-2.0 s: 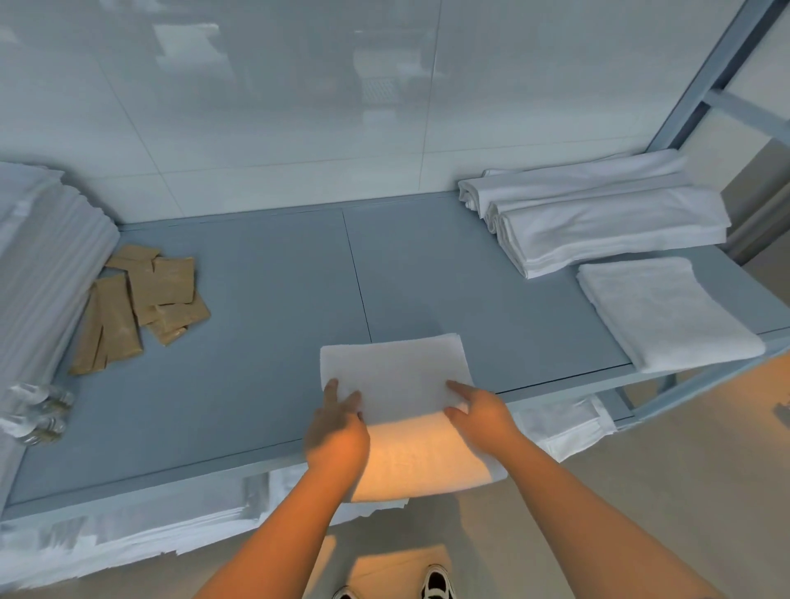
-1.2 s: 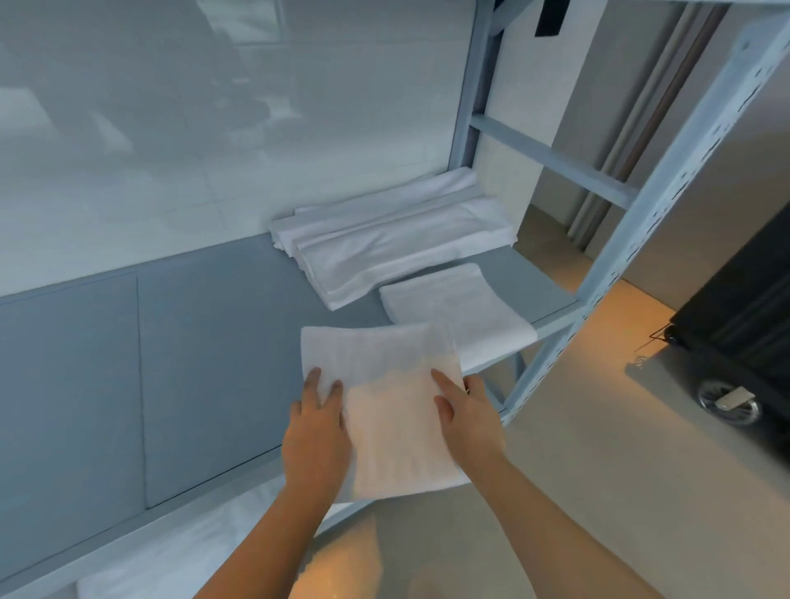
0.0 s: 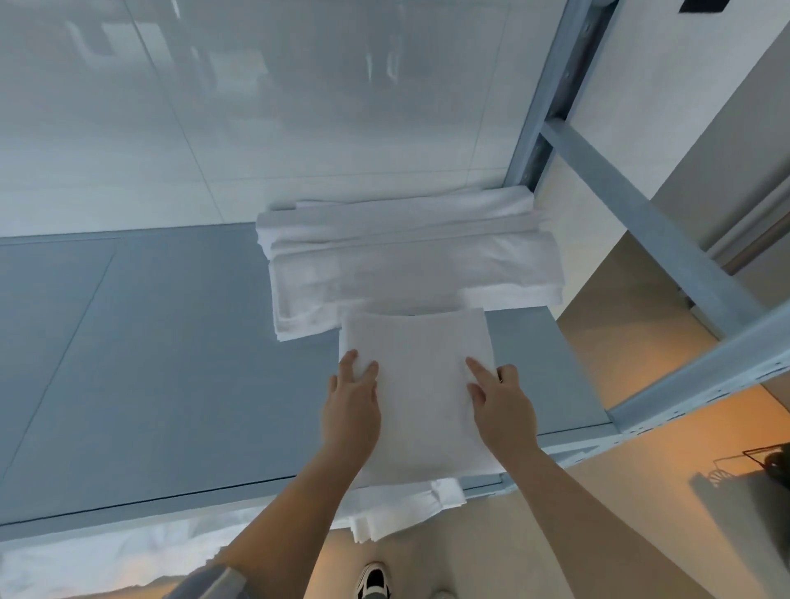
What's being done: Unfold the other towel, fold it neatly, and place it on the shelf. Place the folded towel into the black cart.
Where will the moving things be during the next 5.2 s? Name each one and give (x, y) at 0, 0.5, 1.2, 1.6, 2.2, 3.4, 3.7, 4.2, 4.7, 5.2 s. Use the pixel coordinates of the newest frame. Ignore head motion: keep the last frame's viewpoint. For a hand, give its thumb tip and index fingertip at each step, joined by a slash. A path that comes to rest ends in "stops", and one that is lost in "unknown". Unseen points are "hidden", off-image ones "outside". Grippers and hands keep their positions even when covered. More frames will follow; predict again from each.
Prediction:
folded white towel: (420, 395) (422, 396) (420, 403) (417, 402) (424, 414) (439, 472) (517, 504) outside outside outside
left hand: (365, 384)/(373, 362) (383, 382)/(380, 356) (401, 358)/(393, 325) (387, 385)/(368, 350) (395, 407)/(375, 369) (396, 463)/(390, 428) (474, 475)/(475, 436) outside outside outside
right hand: (474, 383)/(474, 359) (436, 378)/(431, 347) (411, 352)/(408, 321) (433, 376)/(439, 341) (456, 395)/(471, 360) (488, 455)/(501, 418) (583, 501)/(605, 467) outside outside unknown

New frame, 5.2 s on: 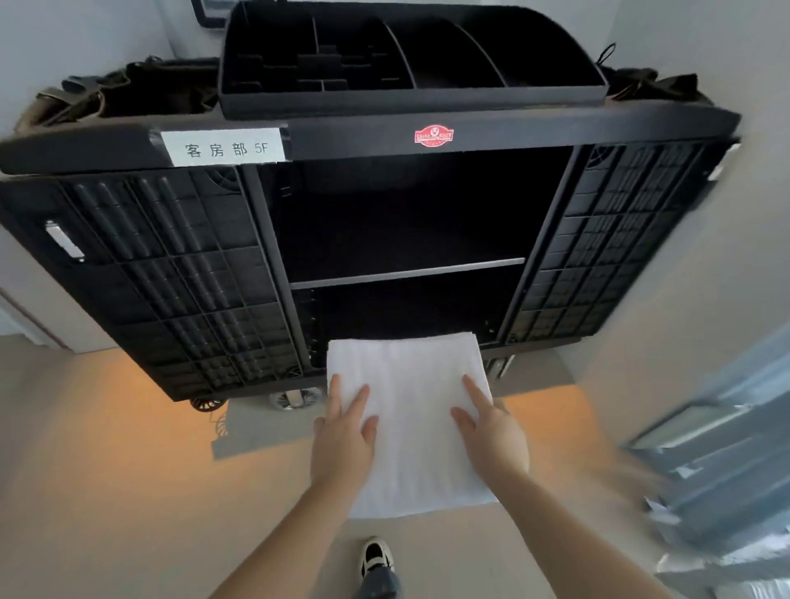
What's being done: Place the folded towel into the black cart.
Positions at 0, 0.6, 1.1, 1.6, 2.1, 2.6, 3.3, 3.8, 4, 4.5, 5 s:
folded white towel: (412, 422) (436, 284) (485, 249) (468, 235) (466, 225) (476, 223) (477, 216) (478, 214) (477, 213) (489, 204) (489, 204)
left hand: (371, 415)/(366, 386) (408, 281)/(405, 265) (457, 250)/(451, 237) (446, 232)/(440, 220) (445, 224)/(442, 212) (478, 261)/(462, 228) (484, 242)/(465, 218) (483, 240)/(467, 215) (476, 239)/(463, 216) (480, 231)/(464, 223) (440, 253)/(418, 248)
right hand: (458, 404)/(467, 372) (472, 280)/(481, 260) (513, 246)/(515, 231) (494, 235)/(491, 219) (489, 221)/(487, 208) (470, 246)/(474, 220) (478, 243)/(481, 218) (482, 244)/(486, 215) (482, 242)/(487, 216) (504, 230)/(509, 222) (473, 239)/(470, 232)

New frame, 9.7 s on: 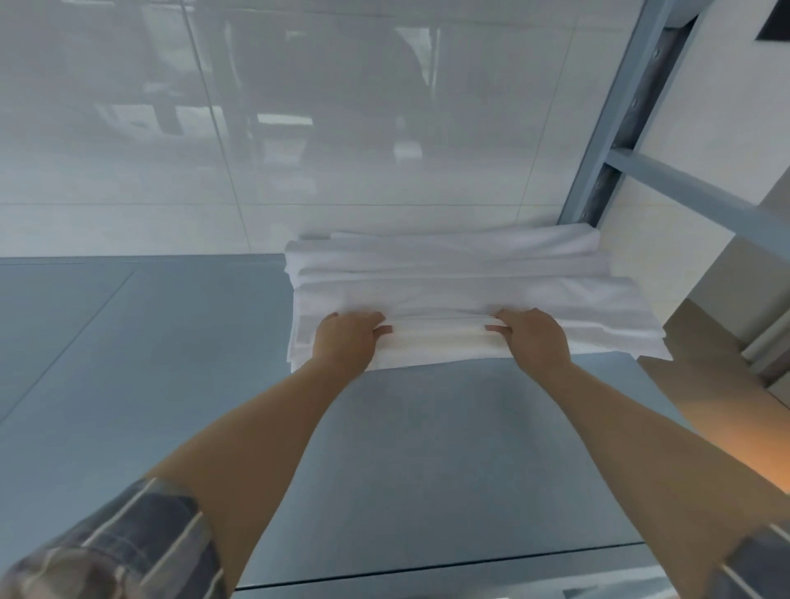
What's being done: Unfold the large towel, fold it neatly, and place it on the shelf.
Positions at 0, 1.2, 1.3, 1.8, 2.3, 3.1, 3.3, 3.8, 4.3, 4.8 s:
large white towel: (467, 315) (489, 455) (491, 461) (464, 442) (373, 468) (32, 531) (11, 523) (115, 485) (150, 477) (84, 518)
left hand: (385, 318)/(381, 312) outside/(334, 584) outside/(343, 556) (387, 432)/(369, 393) (264, 513)/(259, 457) outside outside (112, 376)/(127, 342) (74, 355)/(78, 330) outside
right hand: (491, 322)/(496, 314) (497, 515)/(503, 468) (484, 475)/(487, 423) (453, 441)/(462, 401) (349, 516)/(370, 458) outside/(25, 541) outside (113, 384)/(127, 353) (228, 351)/(254, 323) (252, 400)/(274, 385)

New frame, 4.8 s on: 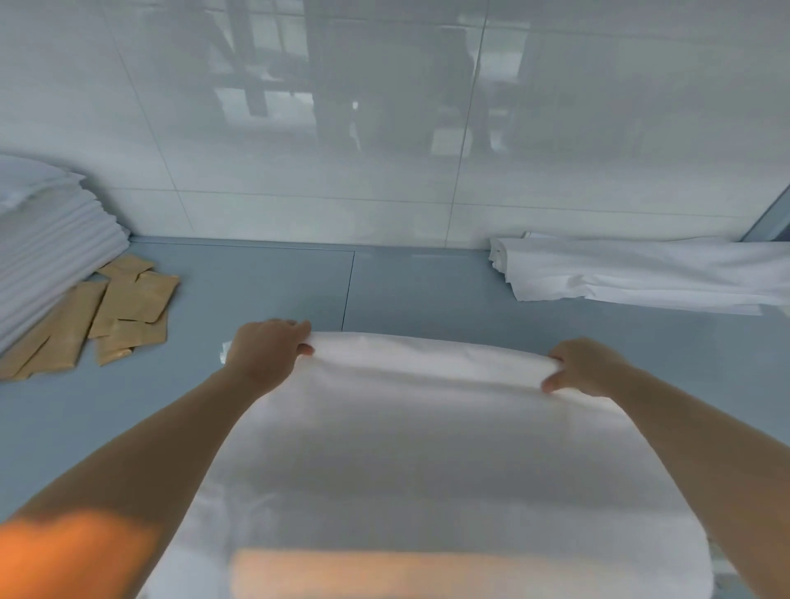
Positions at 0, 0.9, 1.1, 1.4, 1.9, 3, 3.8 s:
large white towel: (426, 469) outside outside outside (372, 445) (373, 413) (357, 370)
left hand: (311, 337)/(296, 340) outside unknown
right hand: (538, 385)/(553, 374) outside outside outside (618, 281)/(597, 274) (398, 347)/(412, 319) (375, 305)/(389, 285)

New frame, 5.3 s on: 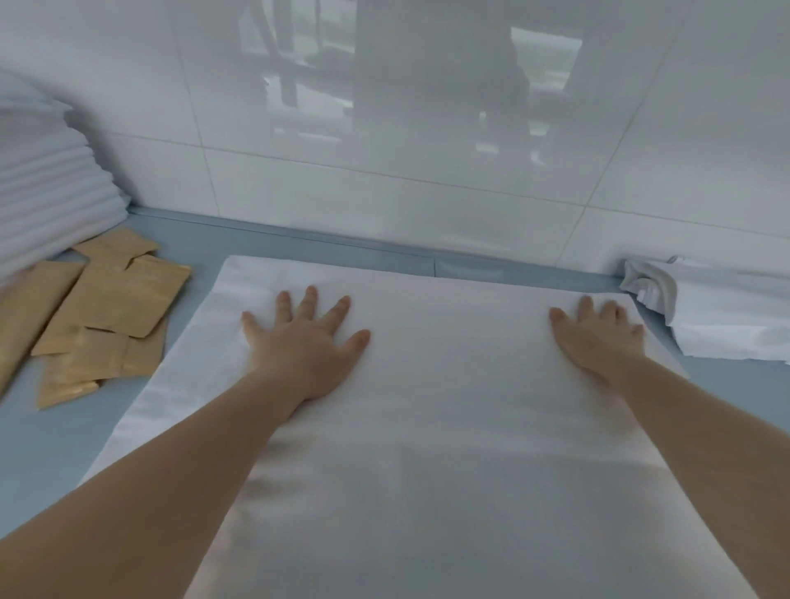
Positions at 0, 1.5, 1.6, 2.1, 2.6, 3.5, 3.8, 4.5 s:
large white towel: (426, 432) (412, 496) (408, 498) (432, 510) (440, 531) (447, 542) (458, 556) (454, 489)
left hand: (364, 327)/(346, 290) (395, 430)/(400, 376) (423, 450)/(425, 389) (425, 471)/(399, 396) (255, 478)/(233, 401) outside/(349, 509) outside/(296, 534) (363, 505)/(329, 420)
right hand: (557, 308)/(589, 298) (460, 409)/(468, 368) (437, 416)/(442, 370) (501, 485)/(504, 424) (478, 493)/(496, 430) (665, 573)/(665, 502) outside/(644, 535) (534, 527)/(544, 459)

